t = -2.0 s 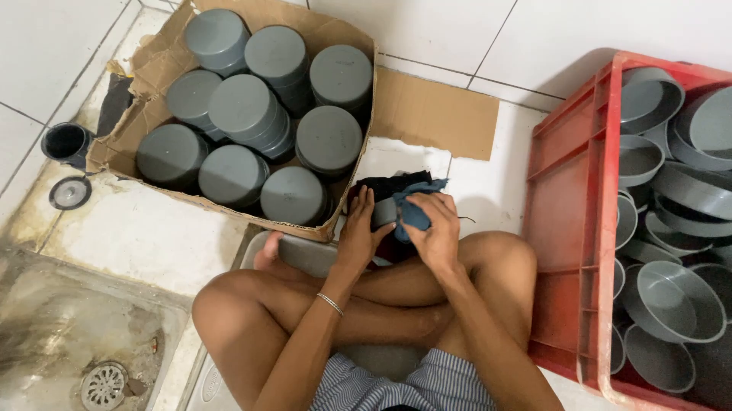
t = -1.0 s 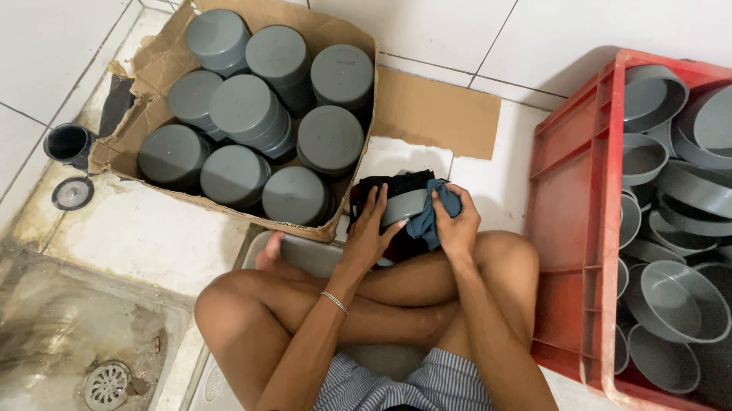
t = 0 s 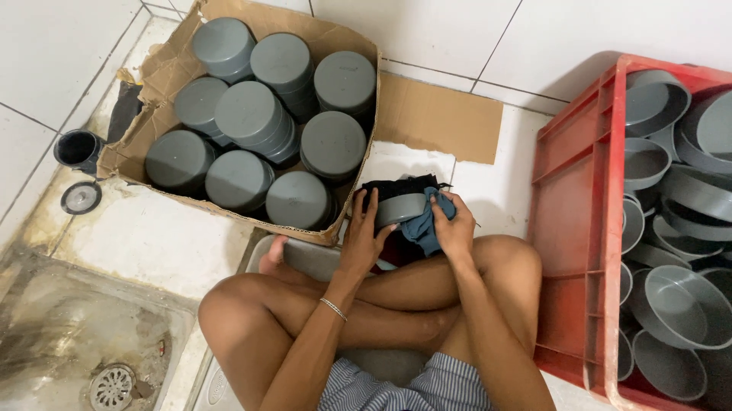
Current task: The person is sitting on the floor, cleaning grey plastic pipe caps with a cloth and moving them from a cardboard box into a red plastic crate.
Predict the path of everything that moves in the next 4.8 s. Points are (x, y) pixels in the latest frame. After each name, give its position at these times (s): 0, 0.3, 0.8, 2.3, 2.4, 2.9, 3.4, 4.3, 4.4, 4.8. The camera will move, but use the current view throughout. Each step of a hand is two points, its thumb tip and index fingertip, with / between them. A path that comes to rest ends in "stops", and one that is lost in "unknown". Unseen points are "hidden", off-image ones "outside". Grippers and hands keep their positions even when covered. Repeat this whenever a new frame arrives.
blue cloth: (429, 219) (413, 210) (427, 222) (430, 221) (426, 220) (424, 220) (427, 213) (424, 225) (426, 224) (418, 217)
left hand: (394, 225)/(373, 187) (398, 230)/(384, 194) (397, 226)/(374, 197) (403, 229)/(383, 191) (401, 229)/(382, 192) (401, 227)/(376, 194) (402, 226)/(385, 191) (386, 218)/(368, 198) (386, 217)/(367, 204) (386, 217)/(363, 211)
right hand: (434, 199)/(438, 194) (403, 223)/(398, 207) (431, 198)/(436, 197) (433, 199)/(441, 194) (424, 201)/(435, 193) (423, 201)/(432, 193) (424, 202)/(430, 191) (431, 199)/(436, 195) (433, 200)/(436, 194) (412, 210)/(428, 187)

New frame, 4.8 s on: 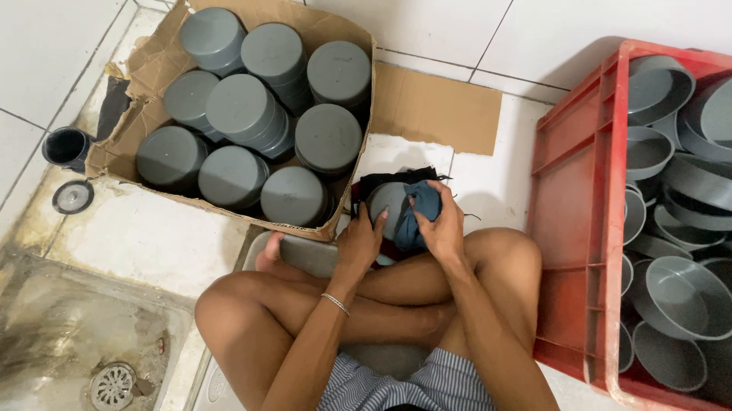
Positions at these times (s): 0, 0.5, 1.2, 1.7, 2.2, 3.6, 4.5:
blue cloth: (417, 211) (399, 205) (389, 203) (405, 207) (408, 222) (410, 211) (431, 204)
left hand: (385, 211)/(362, 205) (396, 238)/(365, 197) (388, 235)/(362, 200) (399, 240)/(364, 199) (394, 239)/(363, 198) (399, 239)/(363, 197) (415, 238)/(379, 192)
right hand: (412, 204)/(428, 181) (397, 216)/(392, 194) (385, 216)/(379, 197) (406, 210)/(410, 191) (411, 229)/(408, 214) (412, 206)/(409, 196) (428, 196)/(443, 188)

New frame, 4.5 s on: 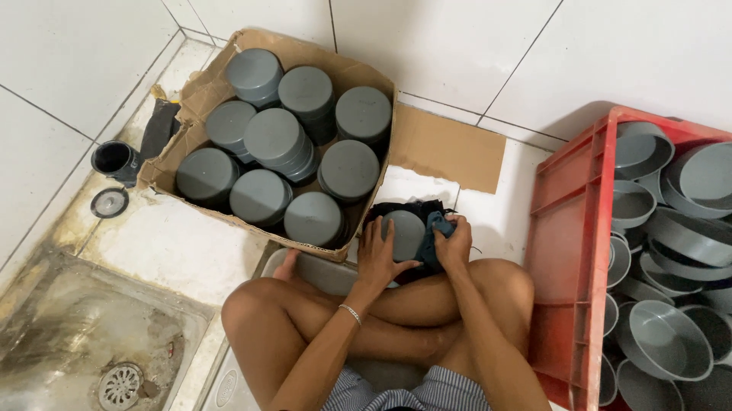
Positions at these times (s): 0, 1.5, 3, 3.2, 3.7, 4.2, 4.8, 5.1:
grey plastic pipe cap: (401, 235) (419, 246) (197, 100) (203, 102) (215, 106) (217, 111) stops
blue cloth: (436, 234) hidden hidden hidden hidden hidden (425, 252) (425, 252)
left hand: (421, 265)/(390, 221) (403, 286)/(424, 216) (205, 142)/(183, 95) (205, 140)/(187, 100) (215, 139)/(204, 111) (240, 142)/(238, 120) (355, 172)/(355, 160) (416, 174)/(416, 164)
right hand: (434, 227)/(447, 221) (416, 282)/(434, 218) (199, 132)/(204, 73) (208, 135)/(209, 78) (218, 133)/(224, 94) (241, 146)/(241, 120) (350, 176)/(353, 165) (415, 183)/(416, 167)

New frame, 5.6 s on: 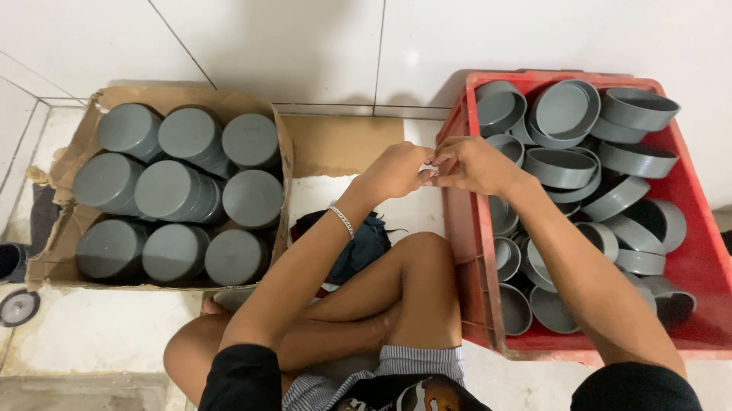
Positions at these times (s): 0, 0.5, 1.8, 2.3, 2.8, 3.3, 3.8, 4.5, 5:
grey plastic pipe cap: (547, 263) (547, 263) (559, 266) (487, 218) (356, 209) (325, 238) (318, 247) (324, 249) (324, 248)
blue cloth: (364, 244) (364, 244) (364, 244) (364, 244) (364, 244) (364, 244) (358, 238) (336, 228) (347, 245)
left hand: (429, 175)/(429, 170) (511, 221)/(511, 211) (538, 282)/(540, 229) (493, 202)/(464, 184) (382, 255)/(348, 182) (336, 277)/(317, 210) (331, 279)/(307, 230) (340, 277)/(299, 236) (335, 275)/(300, 237)
right hand: (430, 184)/(427, 167) (512, 243)/(517, 214) (547, 267)/(529, 232) (504, 204)/(470, 187) (372, 224)/(363, 175) (332, 279)/(318, 210) (353, 256)/(347, 232) (339, 241)/(330, 221) (346, 264)/(338, 247)

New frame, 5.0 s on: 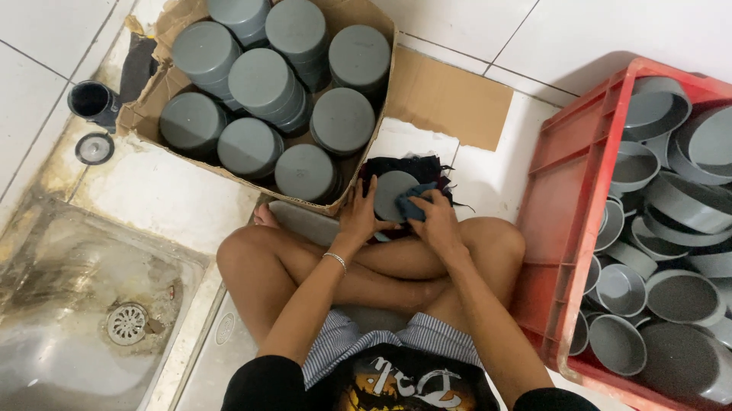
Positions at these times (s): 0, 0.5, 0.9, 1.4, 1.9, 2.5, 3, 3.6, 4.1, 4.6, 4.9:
blue cloth: (415, 202) (393, 208) (394, 185) (413, 185) (413, 205) (404, 208) (395, 203) (392, 202) (391, 187) (402, 180) (398, 204)
left hand: (397, 227)/(374, 177) (379, 222)/(373, 176) (380, 216)/(375, 171) (397, 228)/(374, 173) (375, 217)/(378, 174) (374, 202)/(372, 171) (379, 204)/(374, 173) (381, 197)/(373, 172) (380, 199)/(374, 175) (392, 226)/(378, 173) (379, 197)/(375, 171)
right hand: (411, 220)/(410, 200) (393, 225)/(392, 207) (397, 197)/(398, 178) (413, 194)/(418, 179) (411, 217)/(412, 203) (406, 223)/(408, 204) (394, 218)/(396, 199) (394, 218)/(392, 201) (391, 204)/(391, 185) (403, 193)/(404, 177) (394, 223)/(392, 206)

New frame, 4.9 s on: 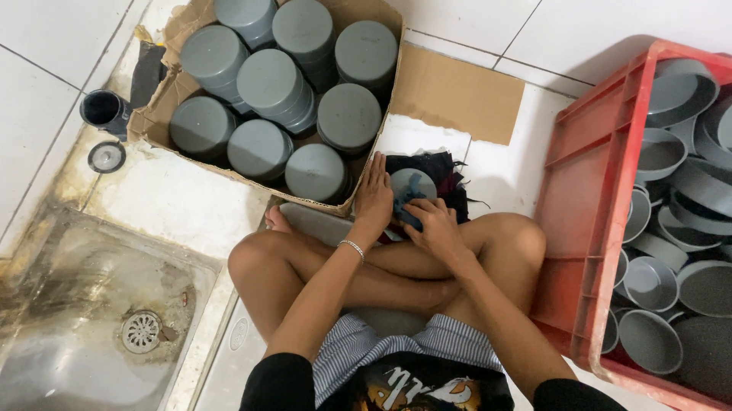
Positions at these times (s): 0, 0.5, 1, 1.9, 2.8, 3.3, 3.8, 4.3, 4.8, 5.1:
blue cloth: (411, 205) (405, 185) (428, 183) (406, 204) (437, 196) (417, 207) (406, 197) (421, 179) (432, 198) (401, 184)
left hand: (390, 199)/(385, 173) (394, 202)/(387, 173) (405, 232)/(389, 174) (391, 201)/(386, 172) (407, 231)/(390, 173) (398, 215)/(387, 173) (394, 204)/(387, 171) (405, 222)/(390, 170) (408, 232)/(390, 173) (393, 201)/(387, 173)
right hand: (407, 225)/(404, 208) (401, 203)/(400, 189) (425, 196)/(423, 180) (400, 216)/(398, 205) (428, 209)/(432, 198) (410, 224)/(413, 212) (397, 211)/(396, 204) (413, 192)/(417, 179) (427, 202)/(431, 190) (398, 198)/(406, 175)

